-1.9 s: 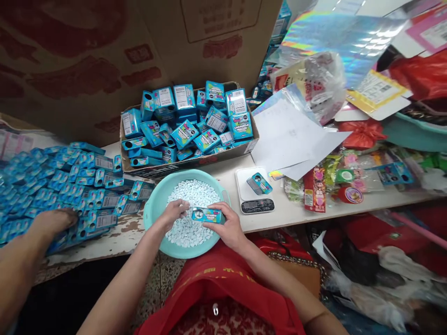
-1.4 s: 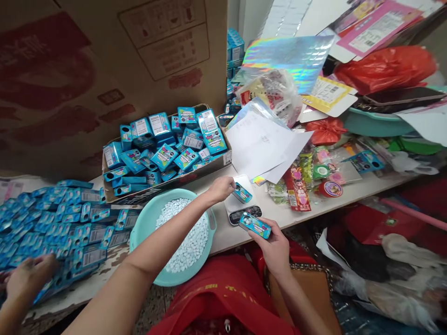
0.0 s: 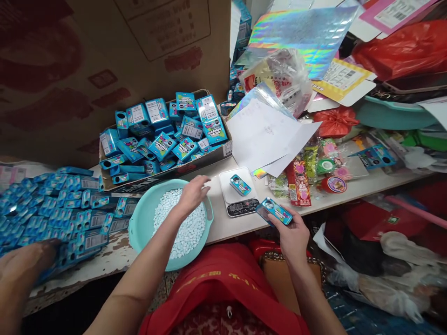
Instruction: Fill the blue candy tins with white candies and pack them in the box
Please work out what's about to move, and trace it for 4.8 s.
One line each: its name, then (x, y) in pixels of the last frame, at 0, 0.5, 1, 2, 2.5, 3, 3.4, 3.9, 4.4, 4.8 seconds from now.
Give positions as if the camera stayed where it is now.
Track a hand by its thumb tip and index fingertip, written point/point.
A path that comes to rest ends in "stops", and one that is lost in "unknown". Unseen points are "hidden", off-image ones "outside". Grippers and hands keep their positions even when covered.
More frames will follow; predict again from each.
blue candy tin: (240, 185) (227, 178) (197, 202) (159, 223) (122, 240) (117, 237) stops
blue candy tin: (276, 212) (259, 194) (240, 185) (240, 185) (240, 185) (239, 186) (237, 188) (193, 210) (177, 217) (181, 214)
left hand: (208, 188)/(212, 182) (225, 184)/(223, 176) (194, 210)/(190, 200) (155, 231)/(151, 216) (129, 242)/(118, 241) (146, 233)/(140, 227) (193, 217)/(192, 216) (147, 203)/(153, 214) (128, 202)/(146, 212) (134, 197)/(152, 207)
right hand: (270, 213)/(279, 205) (253, 196)/(262, 190) (209, 209)/(219, 188) (169, 229)/(173, 209) (204, 240)/(204, 235) unknown

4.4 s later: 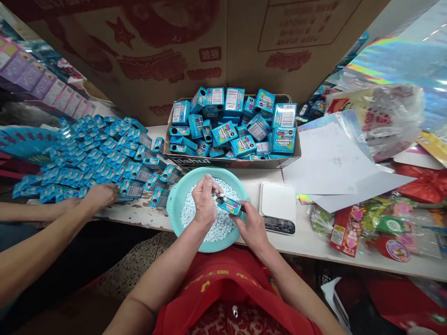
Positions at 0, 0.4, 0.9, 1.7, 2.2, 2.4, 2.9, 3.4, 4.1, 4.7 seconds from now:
blue candy tin: (228, 205) (233, 204) (252, 202) (250, 204) (292, 201) (290, 197) (289, 198) (289, 198) (291, 198) (278, 202)
blue candy tin: (243, 145) (243, 145) (243, 145) (243, 145) (243, 145) (243, 145) (251, 142) (265, 188) (323, 238) (318, 235)
left hand: (208, 174)/(214, 189) (216, 172)/(220, 187) (208, 175)/(209, 189) (240, 164)/(239, 182) (230, 170)/(228, 168) (245, 147)/(236, 138) (246, 142)/(241, 137) (256, 184)/(257, 176) (290, 207)/(292, 186) (278, 209)/(275, 194)
right hand: (234, 213)/(234, 204) (238, 213)/(239, 204) (250, 211)/(254, 203) (253, 213)/(255, 204) (285, 207)/(292, 205) (285, 203)/(291, 200) (310, 222)/(320, 219) (310, 227)/(319, 214) (324, 237)/(335, 244) (279, 210)/(287, 200)

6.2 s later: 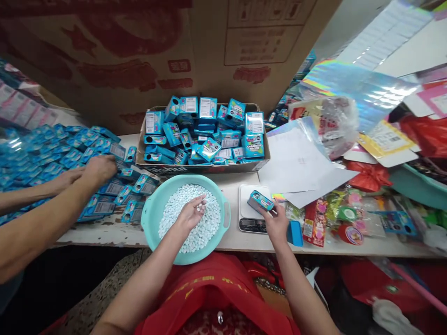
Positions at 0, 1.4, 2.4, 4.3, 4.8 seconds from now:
blue candy tin: (261, 203) (268, 204) (226, 220) (112, 219) (115, 218)
blue candy tin: (294, 233) (294, 233) (294, 233) (301, 226) (261, 219)
left hand: (203, 199)/(205, 196) (259, 204)/(259, 199) (205, 199)/(216, 210) (113, 228)/(112, 227) (186, 210)/(179, 205)
right hand: (260, 207)/(267, 202) (295, 234)/(307, 231) (226, 228)/(230, 217) (298, 229)/(306, 224) (268, 223)/(266, 208)

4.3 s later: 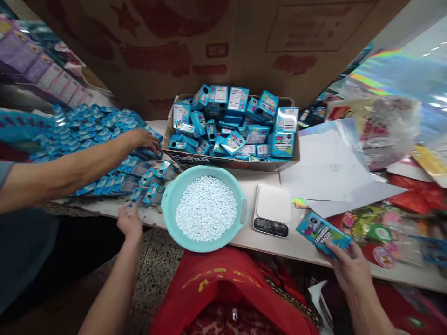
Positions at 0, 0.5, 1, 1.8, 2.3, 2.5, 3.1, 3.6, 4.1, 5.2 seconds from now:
blue candy tin: (323, 234) (281, 220) (220, 219) (223, 211) (225, 210) (220, 211) (216, 210) (229, 210) (228, 207) (219, 208)
left hand: (137, 205)/(135, 204) (203, 200)/(196, 193) unknown
right hand: (322, 237)/(330, 233) (292, 226)/(289, 210) (224, 220)/(223, 205) (219, 216)/(221, 205) (219, 216)/(224, 205) (214, 217)/(220, 207) (207, 215)/(214, 206) (221, 217)/(231, 206) (224, 211)/(230, 202) (215, 210)/(219, 201)

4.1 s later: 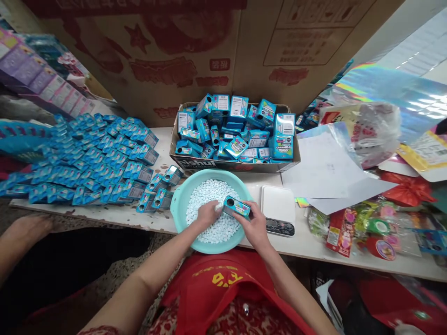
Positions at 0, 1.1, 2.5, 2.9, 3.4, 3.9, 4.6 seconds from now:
blue candy tin: (237, 207) (229, 208) (229, 209) (230, 207) (287, 199) stops
blue candy tin: (235, 147) (235, 147) (235, 147) (235, 147) (235, 147) (237, 144) (237, 216)
left hand: (223, 207)/(219, 208) (219, 176)/(218, 186) (221, 177)/(218, 187) (226, 180)/(224, 188) (237, 150)/(231, 139) (243, 153)/(236, 141) (226, 212)/(225, 212)
right hand: (234, 211)/(240, 203) (226, 211)/(229, 202) (228, 214)/(232, 204) (230, 212)/(234, 203) (286, 201)/(292, 197) (291, 205)/(308, 195) (236, 214)/(242, 205)

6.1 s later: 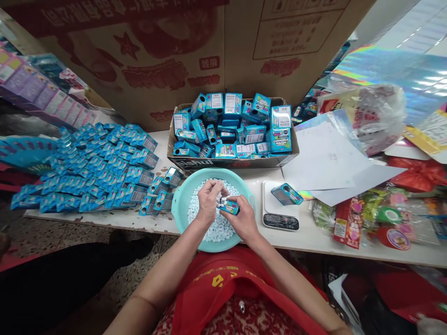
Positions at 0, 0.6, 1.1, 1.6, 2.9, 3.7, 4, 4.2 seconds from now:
blue candy tin: (228, 207) (236, 208) (238, 200) (219, 211) (224, 205) (238, 209) (276, 224) (320, 238)
left hand: (221, 182)/(222, 188) (210, 187)/(211, 190) (228, 217)/(225, 213) (210, 189)/(207, 190) (218, 178)/(217, 190) (207, 173)/(209, 185) (247, 170)/(246, 185) (291, 160)/(284, 175)
right hand: (222, 210)/(226, 201) (230, 211)/(235, 202) (231, 202)/(238, 194) (218, 212)/(218, 204) (219, 208)/(220, 200) (232, 212)/(238, 204) (271, 226)/(279, 218) (313, 237)/(321, 235)

